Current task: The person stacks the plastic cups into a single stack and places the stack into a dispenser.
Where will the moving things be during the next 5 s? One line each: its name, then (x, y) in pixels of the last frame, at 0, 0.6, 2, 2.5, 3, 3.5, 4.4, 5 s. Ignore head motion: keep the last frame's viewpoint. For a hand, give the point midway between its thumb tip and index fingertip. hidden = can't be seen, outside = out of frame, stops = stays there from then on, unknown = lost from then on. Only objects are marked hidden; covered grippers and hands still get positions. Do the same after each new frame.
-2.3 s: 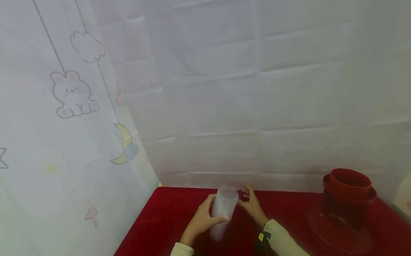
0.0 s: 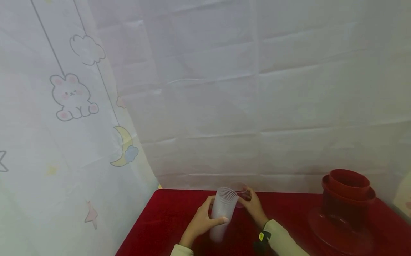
single clear plastic cup: (240, 195) (244, 197) (252, 189) (253, 182) (254, 176) (253, 172) (249, 168) (245, 168)
right hand: (245, 194) (250, 193) (261, 184) (262, 178) (262, 172) (262, 168) (259, 164) (254, 165)

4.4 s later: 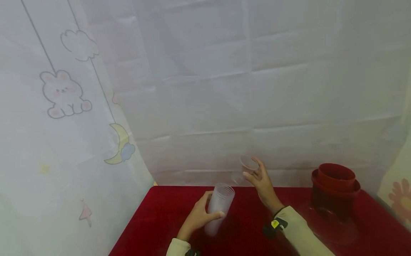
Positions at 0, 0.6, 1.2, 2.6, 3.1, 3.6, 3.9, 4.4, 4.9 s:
single clear plastic cup: (245, 170) (240, 170) (236, 173) (225, 187) hidden hidden hidden hidden hidden
right hand: (254, 166) (250, 167) (246, 170) (233, 184) (234, 193) (230, 200) stops

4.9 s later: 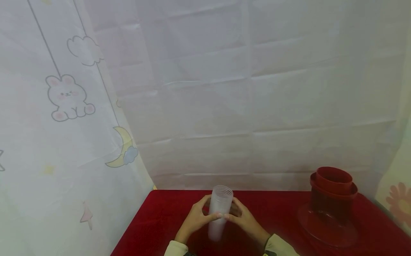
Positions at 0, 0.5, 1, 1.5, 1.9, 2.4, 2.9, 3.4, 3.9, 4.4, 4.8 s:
stack of translucent plastic cups: (220, 212) (222, 212) (228, 211) (231, 210) (236, 210) (241, 209) (248, 207) (255, 205) (263, 202) (272, 201) (277, 199)
left hand: (223, 206) (225, 206) (231, 204) (234, 204) (239, 203) (244, 202) (252, 199) (258, 198) (267, 195) (276, 193) (280, 191)
right hand: (230, 205) (232, 206) (238, 204) (241, 203) (246, 202) (252, 201) (260, 198) (268, 197) (277, 195) (286, 193) (291, 191)

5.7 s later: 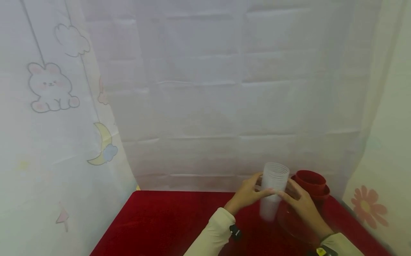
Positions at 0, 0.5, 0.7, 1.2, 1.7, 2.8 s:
stack of translucent plastic cups: (272, 191) (276, 186) (279, 183) (286, 178) (297, 174) hidden
left hand: (276, 184) (278, 178) (281, 176) (288, 172) (298, 167) unknown
right hand: (286, 184) (291, 180) (293, 177) (301, 173) (313, 167) unknown

